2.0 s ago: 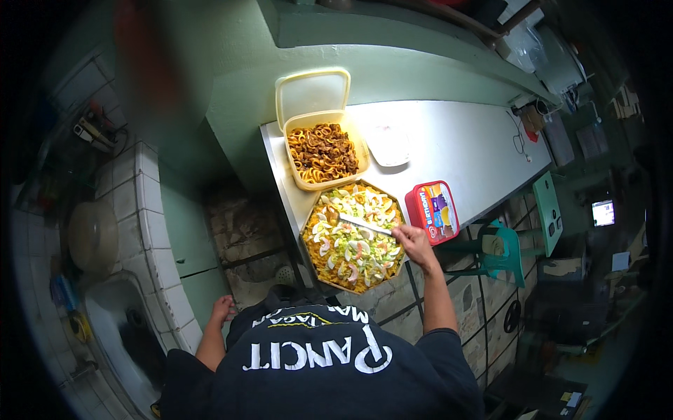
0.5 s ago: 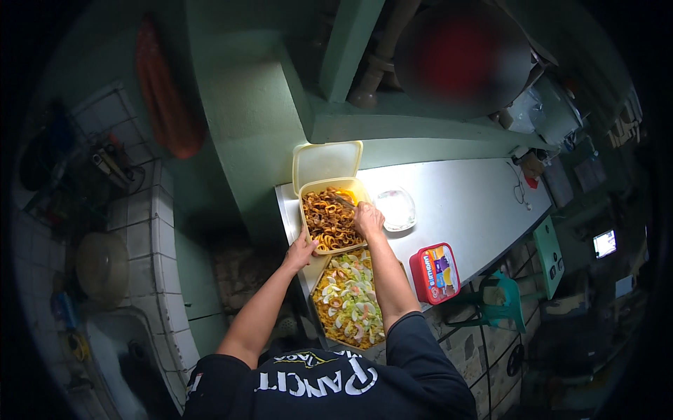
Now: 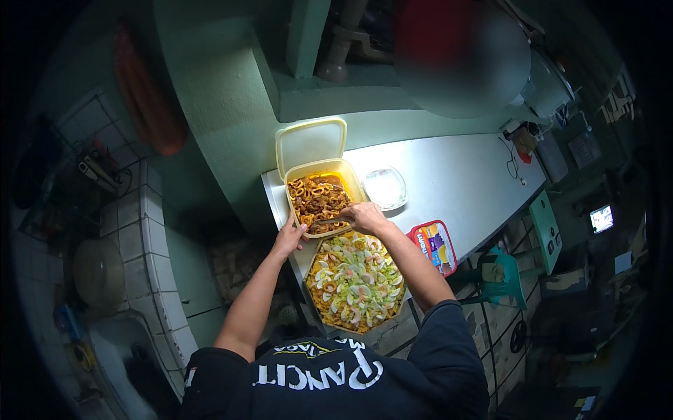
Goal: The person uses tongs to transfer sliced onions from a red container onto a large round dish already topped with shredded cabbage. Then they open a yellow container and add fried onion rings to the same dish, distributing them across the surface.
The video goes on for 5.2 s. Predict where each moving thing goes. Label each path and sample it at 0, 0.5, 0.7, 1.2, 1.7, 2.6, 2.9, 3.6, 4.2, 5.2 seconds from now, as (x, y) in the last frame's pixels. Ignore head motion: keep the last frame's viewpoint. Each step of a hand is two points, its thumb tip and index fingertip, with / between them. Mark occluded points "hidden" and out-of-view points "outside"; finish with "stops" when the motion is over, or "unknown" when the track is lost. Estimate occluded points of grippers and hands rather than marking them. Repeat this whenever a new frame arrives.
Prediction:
metal tongs: (332, 219) (323, 216) (327, 210) (351, 196) (334, 208) (362, 212) (354, 207) (368, 219) (393, 287) (368, 213)
left hand: (306, 226)/(295, 208) (305, 225)/(290, 207) (306, 225)/(290, 206) (306, 224)/(293, 206) (295, 234)/(284, 218) (244, 335)/(244, 332) (242, 336)/(242, 333) (240, 334)/(241, 331) (243, 324)/(244, 321) (241, 344)/(241, 341)
right hand: (348, 217)/(346, 217) (338, 215)/(339, 213) (348, 208)/(345, 208) (364, 202)/(363, 202) (353, 211)/(351, 210) (374, 229)/(376, 222) (368, 215)/(370, 215) (390, 234)/(388, 231) (411, 300)/(403, 298) (386, 225)/(385, 223)

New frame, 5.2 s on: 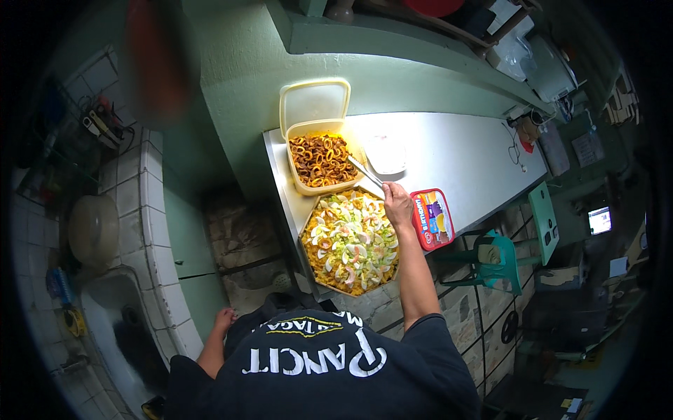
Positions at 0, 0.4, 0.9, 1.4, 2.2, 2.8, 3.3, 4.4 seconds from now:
metal tongs: (367, 173) (359, 174) (377, 180) (382, 245) (360, 171) (371, 172) (366, 165) (373, 168)
left hand: (232, 309)/(233, 306) (235, 304)/(236, 302) (233, 306)/(233, 303) (235, 292)/(235, 290) (230, 299)/(231, 297) (231, 298)/(233, 296) (231, 292)/(232, 290) (231, 300)/(232, 297)
right hand: (384, 186)/(384, 185) (377, 175)/(376, 175) (401, 188)/(400, 189) (402, 255)/(403, 255) (373, 179)/(378, 181) (386, 182)/(389, 184) (379, 173)/(382, 175) (388, 175)/(391, 179)

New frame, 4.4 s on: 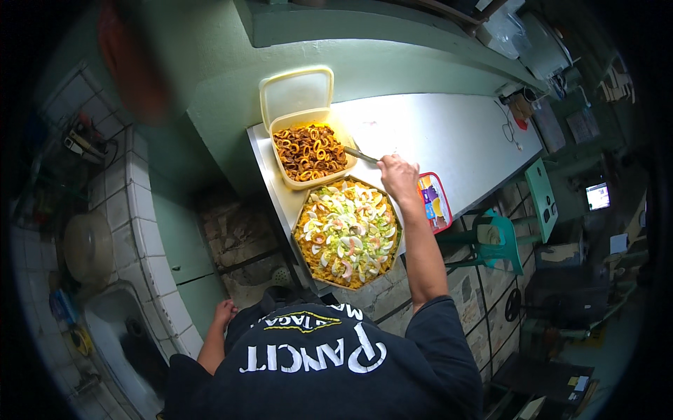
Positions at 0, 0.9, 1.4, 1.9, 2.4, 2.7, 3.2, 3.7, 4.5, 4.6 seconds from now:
metal tongs: (363, 156) (404, 199) (352, 152) (356, 154) (363, 255) (368, 272) (378, 173) (347, 146) (401, 272) (398, 274)
fried onion ring: hidden hidden hidden hidden (340, 246) (340, 269) stops
left hand: (232, 300)/(232, 297) (231, 294)/(232, 292) (231, 298)/(231, 295) (232, 303)/(232, 301) (241, 310)/(241, 307) (243, 320)/(243, 318) (248, 316)/(248, 313) (246, 326)/(245, 323) (247, 308)/(246, 305) (248, 308)/(246, 305)
right hand: (379, 163)/(383, 166) (425, 199)/(427, 202) (368, 161)/(367, 161) (372, 160)/(376, 163) (388, 265)/(387, 263) (392, 279)/(392, 277) (398, 186)/(399, 184) (361, 147)/(362, 148) (418, 281)/(419, 275) (416, 286)/(417, 280)

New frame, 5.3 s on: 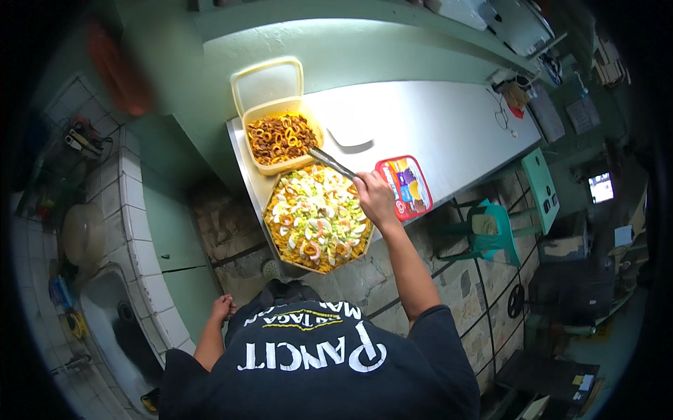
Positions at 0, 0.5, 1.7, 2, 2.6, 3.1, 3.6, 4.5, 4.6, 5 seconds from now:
metal tongs: (334, 165) (305, 135) (351, 153) (298, 141) (296, 143) (350, 190) (328, 142) (307, 142) (310, 140) (341, 198)
left hand: (231, 297)/(232, 294) (227, 312)/(228, 310) (229, 302)/(230, 300) (226, 309)/(227, 306) (226, 298)/(227, 296) (226, 309)/(226, 308) (228, 300)/(229, 297) (226, 301)/(227, 299) (226, 305)/(227, 302) (226, 309)/(227, 307)
right hand: (357, 180)/(359, 177) (319, 136)/(324, 138) (377, 170)/(377, 170) (311, 145)/(318, 147) (310, 146)/(316, 149) (371, 190)/(376, 192) (349, 149)/(352, 152) (319, 141)/(326, 145) (326, 144)/(333, 150) (362, 201)/(364, 201)

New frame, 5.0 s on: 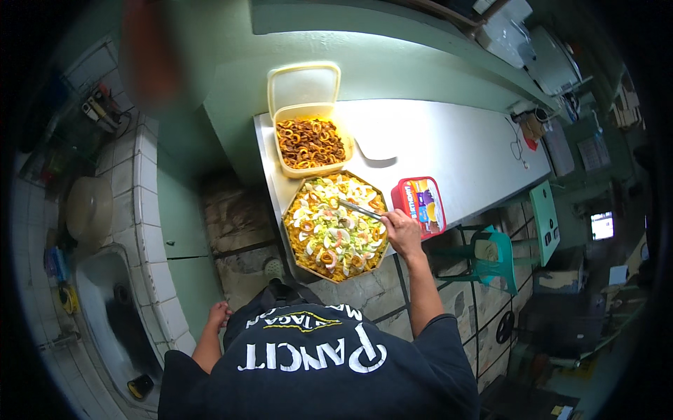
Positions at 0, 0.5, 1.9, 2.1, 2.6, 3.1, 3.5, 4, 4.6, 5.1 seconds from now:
metal tongs: (363, 211) (330, 149) (354, 244) (369, 195) (345, 143) (348, 145) (367, 184) (374, 247) (363, 147) (353, 127)
left hand: (226, 304)/(227, 301) (229, 299)/(229, 296) (228, 298)/(228, 295) (229, 300)/(230, 297) (227, 303)/(227, 300) (226, 295)/(227, 293) (226, 304)/(226, 302) (230, 291)/(231, 288) (226, 302)/(227, 300) (223, 303)/(225, 302)
right hand: (384, 217)/(385, 217) (349, 158)/(353, 160) (376, 259)/(377, 251) (388, 212)/(387, 210) (357, 147)/(362, 152) (360, 150)/(366, 154) (392, 193)/(392, 195) (397, 253)/(400, 253) (377, 157)/(382, 159) (369, 134)/(373, 139)

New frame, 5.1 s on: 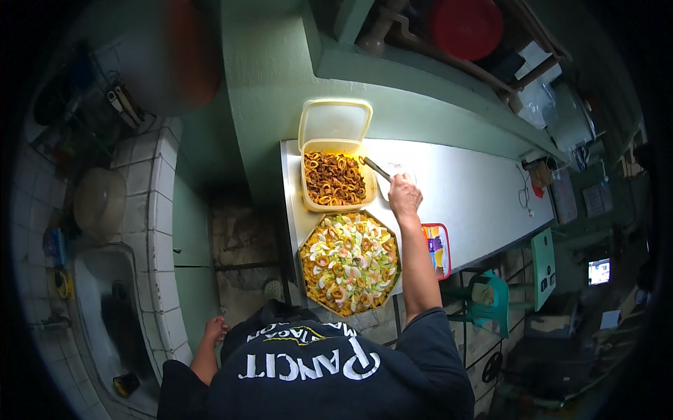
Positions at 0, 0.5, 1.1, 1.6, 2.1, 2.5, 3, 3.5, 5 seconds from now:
metal tongs: (377, 169) (367, 180) (376, 186) (397, 273) (362, 205) (330, 160) (338, 166) (404, 270) (341, 173)
left hand: (222, 318)/(224, 317) (231, 306)/(231, 303) (221, 321)/(222, 321) (227, 312)/(227, 309) (228, 314)/(228, 312) (221, 322)/(223, 321) (224, 312)/(225, 311) (224, 319)/(225, 318) (223, 325)/(224, 324)
right hand: (392, 178)/(394, 183) (381, 189)/(383, 194) (396, 200)/(396, 202) (413, 285)/(413, 285) (386, 218)/(386, 217) (344, 167)/(348, 168) (352, 172)/(357, 173) (421, 285)/(419, 285) (353, 181)/(359, 184)

